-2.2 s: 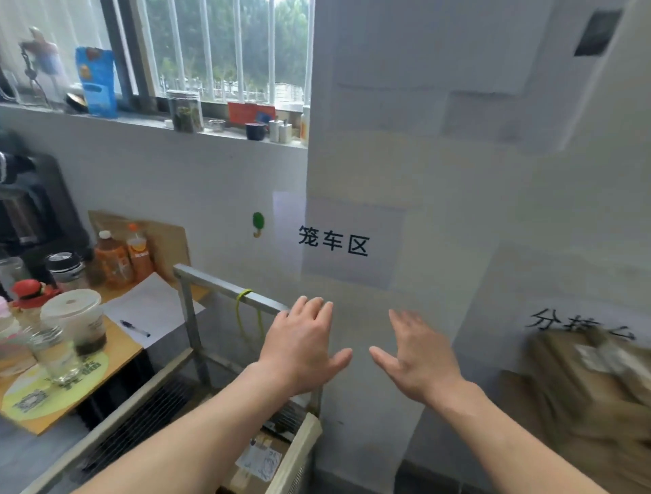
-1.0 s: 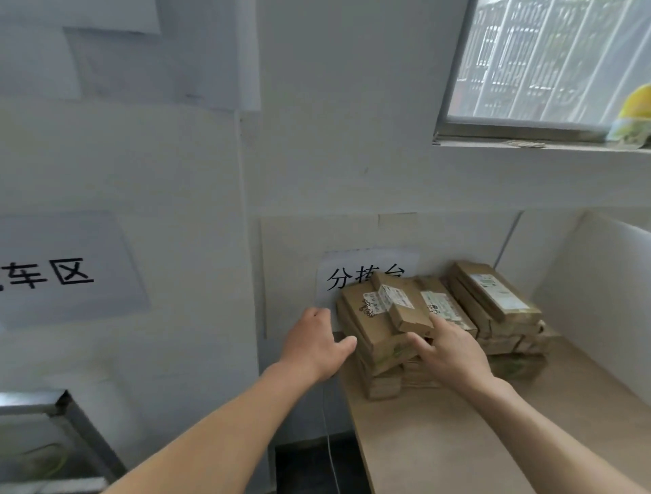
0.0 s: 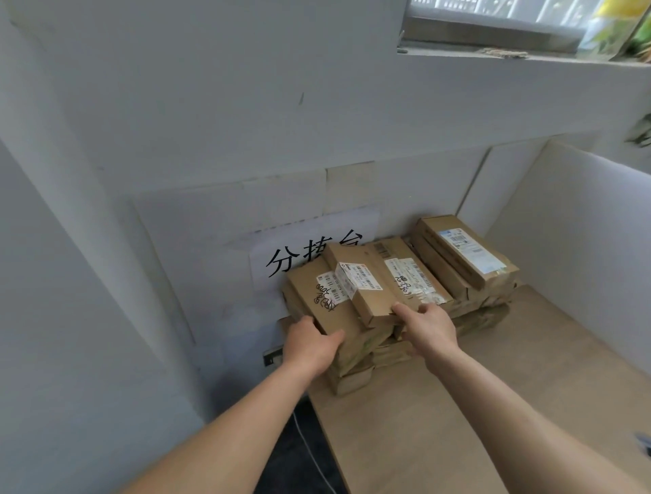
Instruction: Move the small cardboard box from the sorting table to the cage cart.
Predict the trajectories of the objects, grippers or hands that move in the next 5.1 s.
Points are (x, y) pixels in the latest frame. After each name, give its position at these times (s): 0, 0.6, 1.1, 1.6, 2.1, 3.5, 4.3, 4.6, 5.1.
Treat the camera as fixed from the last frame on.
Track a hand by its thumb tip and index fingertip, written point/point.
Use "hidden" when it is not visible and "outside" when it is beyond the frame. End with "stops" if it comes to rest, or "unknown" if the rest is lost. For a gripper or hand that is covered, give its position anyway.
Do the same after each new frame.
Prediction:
flat cardboard box with orange-marked white label: (363, 283) (357, 282) (349, 283) (342, 287) (340, 292) (408, 271) (535, 203) (549, 180) (159, 170)
flat cardboard box with black scribble beside label: (323, 298) (317, 296) (315, 301) (310, 305) (309, 307) (355, 274) (380, 230) (337, 222) hidden
left hand: (348, 331)/(329, 327) (336, 334)/(317, 312) (339, 338)/(327, 312) (336, 340)/(324, 311) (328, 337)/(324, 312) (351, 324)/(344, 268) (354, 301)/(345, 223) (292, 337)/(283, 223) unknown
right hand: (391, 300)/(406, 315) (372, 307)/(385, 309) (373, 305)/(382, 300) (369, 301)/(382, 296) (369, 307)/(378, 303) (424, 329)/(439, 271) (549, 278)/(582, 215) (566, 283)/(616, 206) (258, 449)/(304, 293)

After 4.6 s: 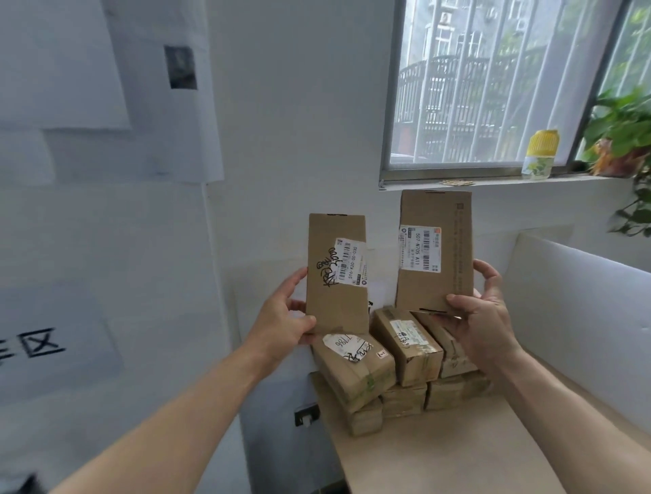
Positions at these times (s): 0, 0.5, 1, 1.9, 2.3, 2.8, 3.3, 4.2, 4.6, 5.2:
flat cardboard box with orange-marked white label: (434, 252) (247, 252) outside hidden hidden hidden hidden hidden hidden hidden
flat cardboard box with black scribble beside label: (338, 273) (139, 282) outside hidden hidden hidden hidden hidden hidden hidden
left hand: (313, 319)/(311, 268) (78, 373)/(64, 290) outside unknown
right hand: (450, 300)/(464, 262) (299, 312)/(311, 264) (102, 348)/(98, 290) outside unknown

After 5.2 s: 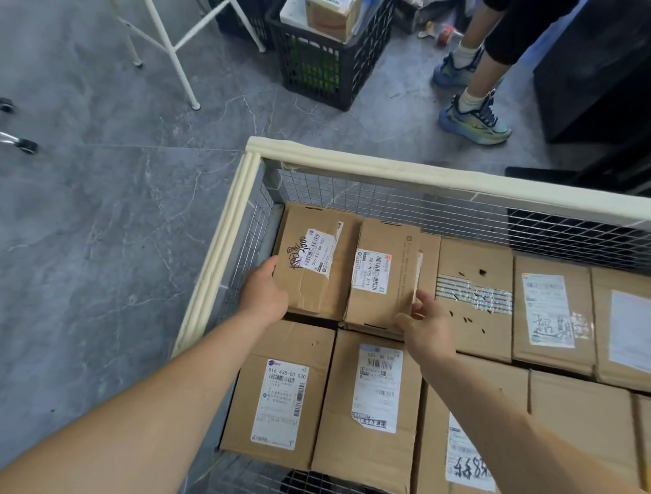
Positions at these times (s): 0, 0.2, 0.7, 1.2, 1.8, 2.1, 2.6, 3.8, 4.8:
flat cardboard box with orange-marked white label: (382, 275) (405, 280) (405, 280) (405, 280) hidden hidden hidden hidden hidden
flat cardboard box with black scribble beside label: (308, 258) (310, 256) (311, 244) (311, 244) hidden hidden hidden hidden hidden
left hand: (274, 293)/(273, 255) (281, 293)/(282, 249) (462, 308)/(451, 203) unknown
right hand: (399, 316)/(413, 288) (418, 308)/(437, 287) outside unknown

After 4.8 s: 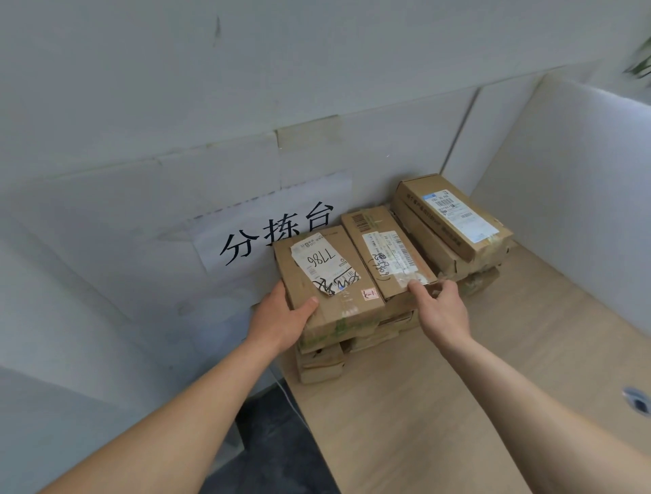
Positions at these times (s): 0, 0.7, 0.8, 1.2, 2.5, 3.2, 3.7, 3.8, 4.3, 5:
flat cardboard box with blue-and-white label: (454, 214) (454, 214) (454, 214) (458, 215) (458, 210) (437, 223) (420, 243) (419, 245) (428, 260) (423, 278)
wide taped cardboard box with cream label marked 7786: (435, 245) (435, 245) (435, 245) (435, 245) (433, 238) (395, 235) (375, 259) (374, 261) (372, 268) (343, 292)
left hand: (315, 296)/(299, 279) (340, 288)/(305, 267) (360, 279)/(328, 253) (438, 247)/(408, 238) (443, 240)/(450, 234) (424, 259)/(397, 222) (398, 286)/(377, 240) (397, 289)/(376, 242) (371, 310)/(349, 260) (330, 341)/(301, 291)
right hand: (414, 279)/(435, 283) (461, 277)/(477, 281) (476, 268)/(489, 274) (508, 229)/(520, 239) (492, 225)/(493, 239) (469, 251)/(470, 259) (452, 270)/(456, 274) (450, 274)/(457, 273) (463, 297)/(468, 270) (450, 325)/(444, 291)

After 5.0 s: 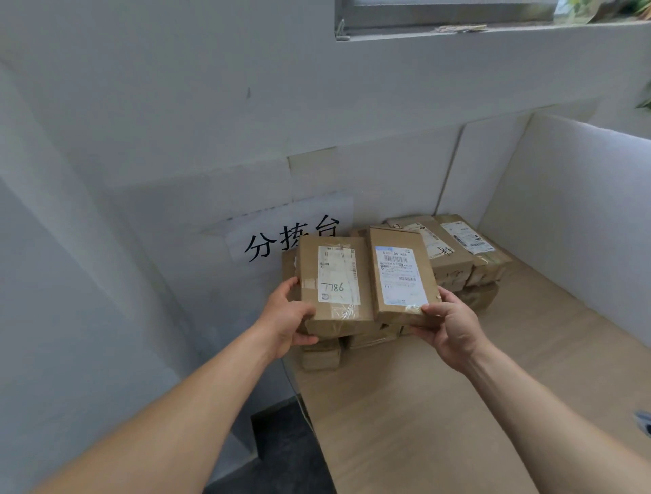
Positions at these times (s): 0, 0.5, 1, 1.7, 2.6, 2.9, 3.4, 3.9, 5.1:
flat cardboard box with blue-and-white label: (403, 273) (399, 278) (385, 268) (275, 329) hidden hidden hidden hidden hidden
wide taped cardboard box with cream label marked 7786: (337, 282) (324, 283) (237, 297) outside hidden hidden hidden hidden hidden
left hand: (318, 314)/(301, 277) (311, 315)/(289, 280) (220, 342)/(205, 285) outside unknown
right hand: (423, 312)/(422, 285) (419, 314)/(419, 289) (412, 334)/(429, 286) (355, 397)/(366, 319) outside unknown

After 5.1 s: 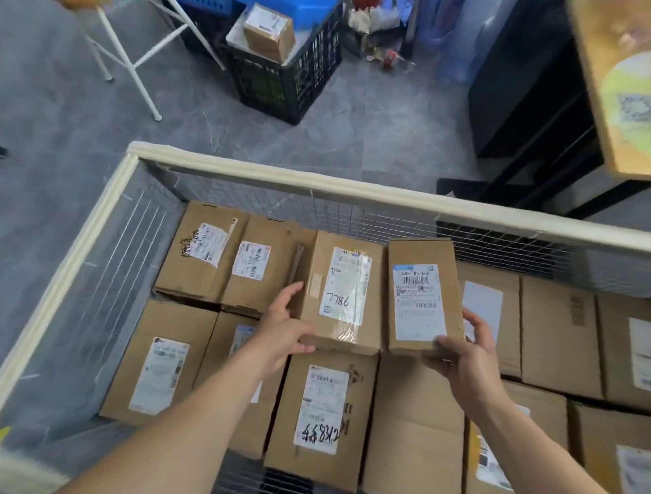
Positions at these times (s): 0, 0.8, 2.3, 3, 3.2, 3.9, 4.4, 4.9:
flat cardboard box with blue-and-white label: (423, 295) (406, 290) hidden hidden hidden hidden hidden hidden
left hand: (315, 331)/(305, 283) (306, 310)/(296, 278) unknown
right hand: (438, 342)/(454, 312) (417, 329)/(425, 316) unknown

